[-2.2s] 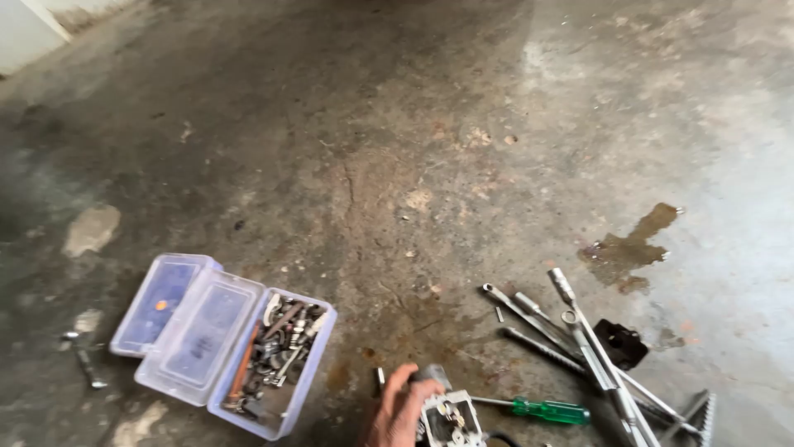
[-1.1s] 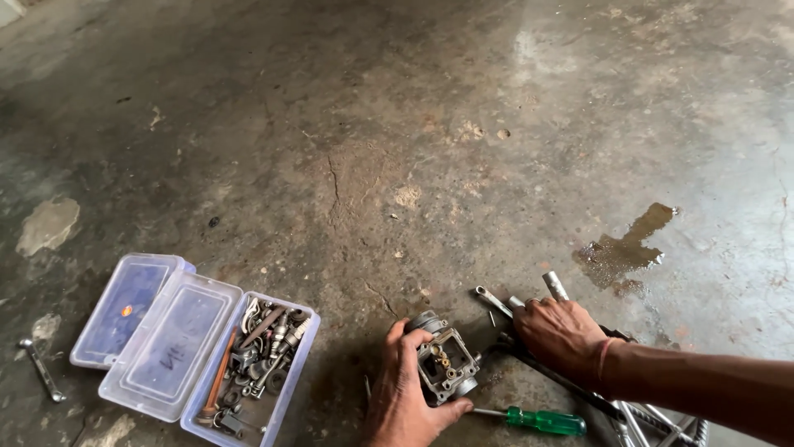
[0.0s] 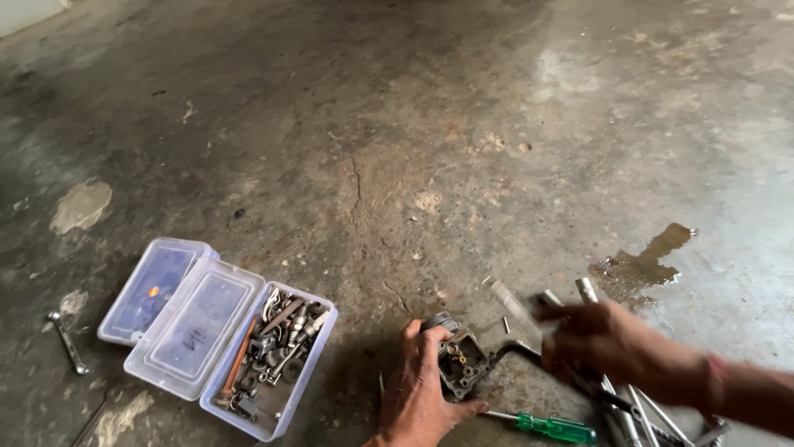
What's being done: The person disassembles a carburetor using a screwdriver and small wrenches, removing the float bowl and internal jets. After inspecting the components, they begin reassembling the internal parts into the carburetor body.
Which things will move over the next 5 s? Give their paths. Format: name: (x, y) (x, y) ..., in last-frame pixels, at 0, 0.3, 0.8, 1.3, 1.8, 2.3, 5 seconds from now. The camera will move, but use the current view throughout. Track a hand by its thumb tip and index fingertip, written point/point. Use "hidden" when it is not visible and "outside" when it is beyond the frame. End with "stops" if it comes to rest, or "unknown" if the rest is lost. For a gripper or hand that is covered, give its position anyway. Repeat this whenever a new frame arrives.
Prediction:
small silver ring wrench: (522, 318) (508, 357) (488, 412) (486, 408) (506, 404) (509, 393) hidden
left hand: (483, 410)/(446, 330) (483, 409)/(450, 327) (484, 411)/(461, 326) (486, 411)/(465, 321) (489, 403)/(465, 318) (491, 401)/(466, 316) (482, 393)/(456, 321)

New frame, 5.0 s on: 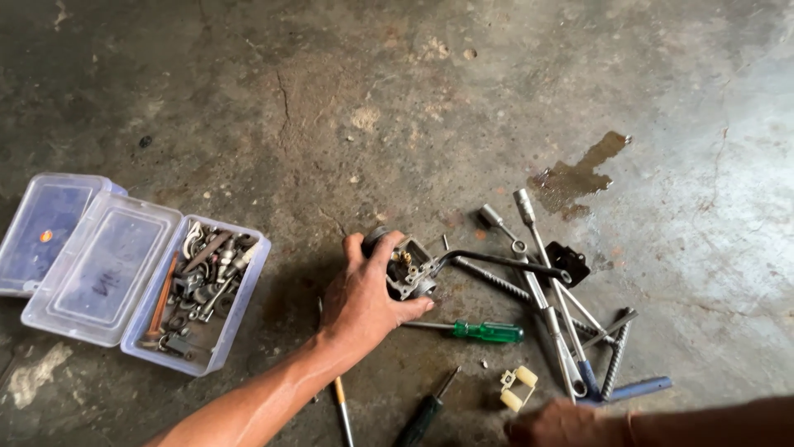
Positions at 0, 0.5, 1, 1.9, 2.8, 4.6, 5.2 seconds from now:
metal carburetor body with black hose: (407, 266) (402, 273) (405, 270) (407, 279) (405, 279) (364, 294) (407, 292)
green-handled screwdriver: (458, 328) (458, 328) (458, 328) (458, 328) (458, 328) (458, 328) (449, 343)
left hand: (426, 307)/(400, 238) (424, 314)/(396, 240) (428, 308)/(392, 232) (429, 318)/(394, 241) (427, 325)/(400, 245) (322, 270)/(323, 298) (345, 316)/(342, 331)

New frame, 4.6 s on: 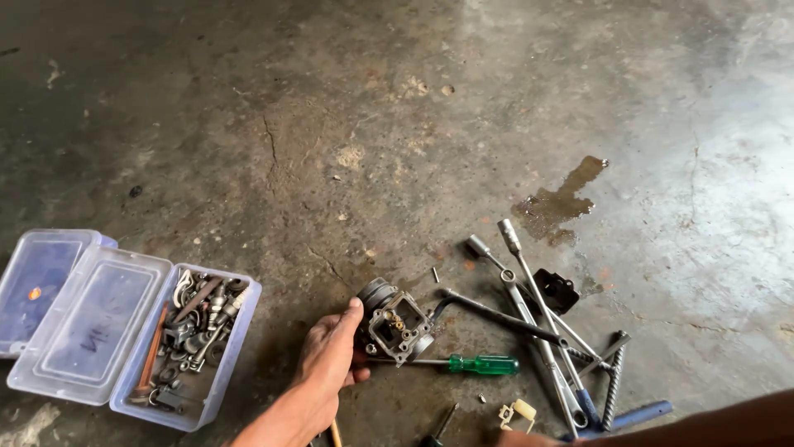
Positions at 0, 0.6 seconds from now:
metal carburetor body with black hose: (397, 324) (439, 320)
green-handled screwdriver: (453, 363) (487, 364)
left hand: (355, 301)/(357, 329) (379, 346)/(377, 362)
right hand: outside (535, 409)/(506, 368)

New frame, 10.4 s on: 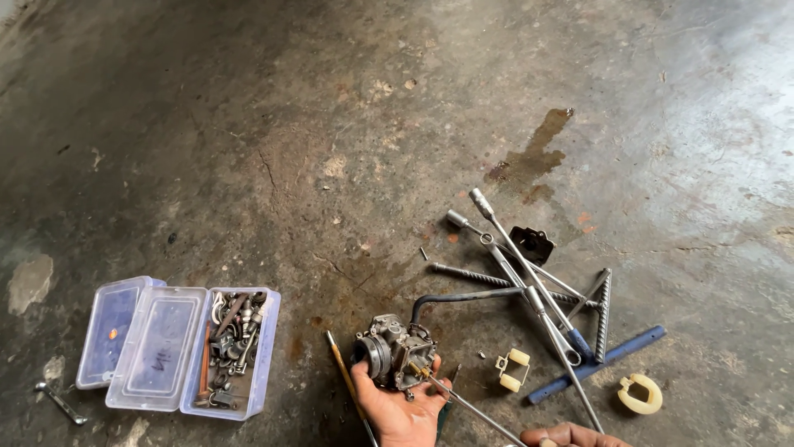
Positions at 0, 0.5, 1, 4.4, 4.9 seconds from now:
left hand: (366, 356)/(402, 339) (379, 350)/(413, 338) (354, 349)/(399, 332) (375, 353)/(422, 341) (378, 360)/(420, 345)

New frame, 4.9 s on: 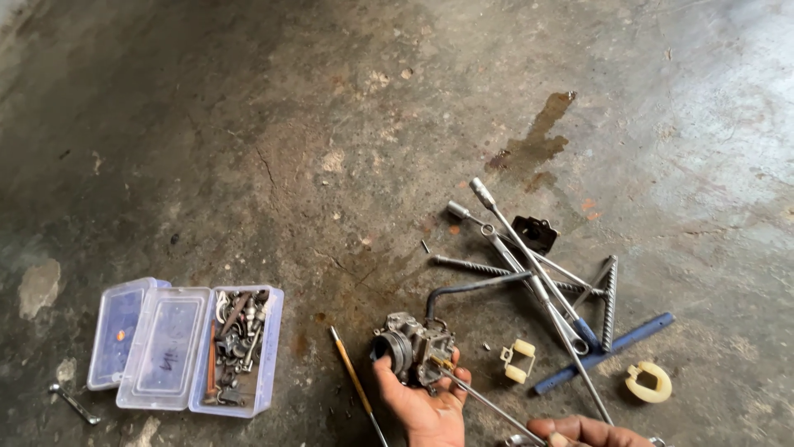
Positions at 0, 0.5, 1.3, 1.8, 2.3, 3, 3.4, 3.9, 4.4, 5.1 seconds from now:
metal carburetor body with black hose: (417, 351) (418, 350) (422, 346) (418, 345) (417, 346) (420, 343) (419, 345) (421, 344) (421, 344) (408, 272)
green-handled screwdriver: hidden (526, 407) (537, 401) (544, 397) (545, 399) (545, 394) (546, 397) (547, 401) (551, 393) (526, 281)
left hand: (382, 355)/(425, 338) (387, 348)/(426, 337) (391, 338)/(428, 334) (388, 338)/(425, 334) (389, 338)/(427, 335) (389, 336)/(428, 333) (389, 336)/(425, 332) (390, 335)/(424, 332) (389, 337)/(424, 334) (357, 273)/(405, 256)

